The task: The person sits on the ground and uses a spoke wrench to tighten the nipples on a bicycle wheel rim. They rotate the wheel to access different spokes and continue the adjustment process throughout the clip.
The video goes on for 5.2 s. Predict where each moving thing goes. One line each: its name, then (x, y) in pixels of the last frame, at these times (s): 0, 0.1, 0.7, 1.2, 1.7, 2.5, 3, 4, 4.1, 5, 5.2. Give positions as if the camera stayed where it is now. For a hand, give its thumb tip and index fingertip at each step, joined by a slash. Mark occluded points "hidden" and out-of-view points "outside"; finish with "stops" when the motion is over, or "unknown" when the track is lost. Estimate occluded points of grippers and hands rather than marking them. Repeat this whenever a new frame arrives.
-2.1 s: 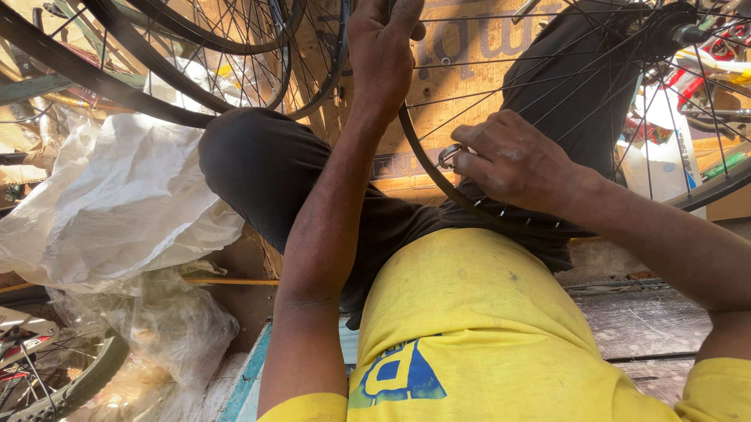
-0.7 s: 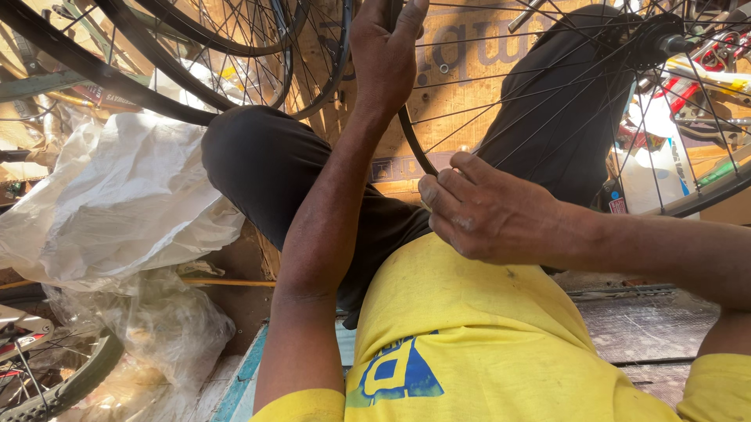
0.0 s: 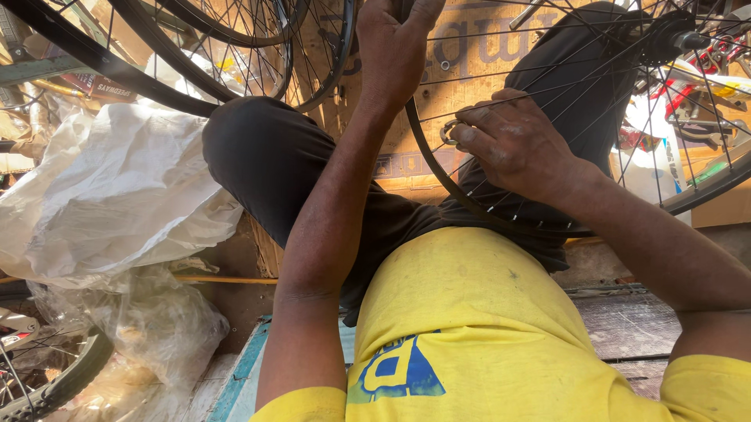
black spoked bicycle wheel: (659, 39) (660, 44) (663, 38) (666, 29) (662, 30) (667, 40) (678, 40) (680, 38) (681, 38) (672, 38) (677, 34)
round metal spoke wrench: (451, 132) (447, 147) (445, 152) (451, 154) (458, 150) (452, 148) (497, 111) (459, 150) (462, 147) (454, 144) (462, 140)
left hand: outside/(429, 21) outside/(429, 21) outside outside outside/(423, 1) (423, 1)/outside (426, 7)/outside (440, 2)/outside (439, 1)/outside (436, 2)/outside (437, 1)/outside
right hand: (466, 149)/(455, 138) (458, 152)/(449, 141) (455, 162)/(448, 138) (463, 161)/(460, 140) (462, 174)/(448, 130) (457, 166)/(455, 151) (474, 143)/(498, 127) (454, 158)/(461, 131) (459, 166)/(460, 129) (458, 162)/(454, 150) (462, 155)/(470, 148)

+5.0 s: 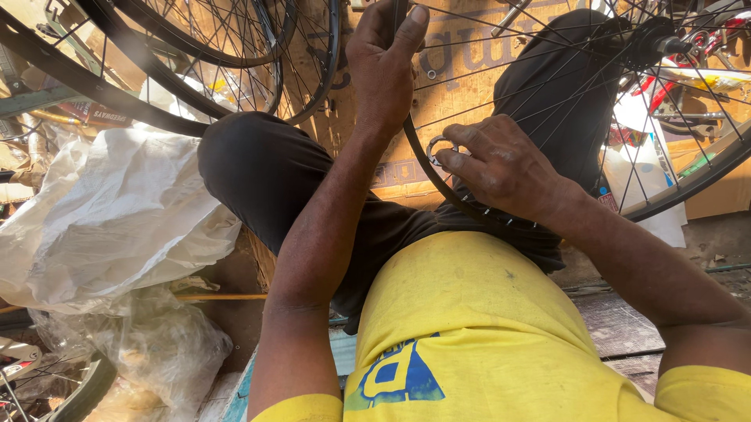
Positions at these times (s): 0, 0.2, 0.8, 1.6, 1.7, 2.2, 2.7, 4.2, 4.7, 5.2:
black spoked bicycle wheel: (645, 42) (649, 38) (649, 42) (650, 40) (649, 42) (654, 41) (663, 33) (661, 44) (668, 46) (669, 43)
round metal spoke wrench: (441, 151) (449, 147) (445, 152) (449, 153) (442, 150) (445, 154) (450, 157) (455, 166) (453, 167) (450, 160)
left hand: (417, 14)/outside (418, 13)/outside (420, 16)/outside (419, 15)/outside (417, 17)/(415, 1) (422, 18)/outside (419, 12)/(420, 5) (418, 42)/(410, 12) (419, 39)/(411, 11) (423, 34)/(415, 20)
right hand: (446, 168)/(442, 156) (449, 161)/(457, 155) (448, 148)/(442, 133) (445, 161)/(446, 144) (444, 156)/(441, 138) (441, 147)/(447, 135) (457, 154)/(456, 142) (461, 188)/(461, 169) (460, 183)/(452, 156) (459, 163)/(456, 151)

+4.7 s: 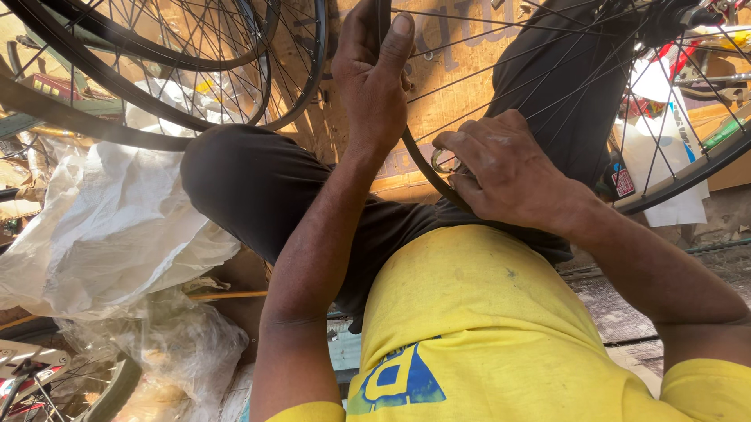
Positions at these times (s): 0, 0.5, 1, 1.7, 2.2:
black spoked bicycle wheel: (667, 18) (669, 14) (661, 23) (662, 18) outside
round metal spoke wrench: (445, 159) (442, 152) (435, 158) (446, 158) (470, 164)
left hand: (399, 28)/outside (405, 22)/(396, 7) (397, 10)/outside (369, 5)/(392, 28) (363, 14)/(388, 26)
right hand: (454, 175)/(444, 149) (451, 154)/(448, 143) (443, 153)/(442, 141) (452, 160)/(443, 145) (479, 183)/(452, 155)

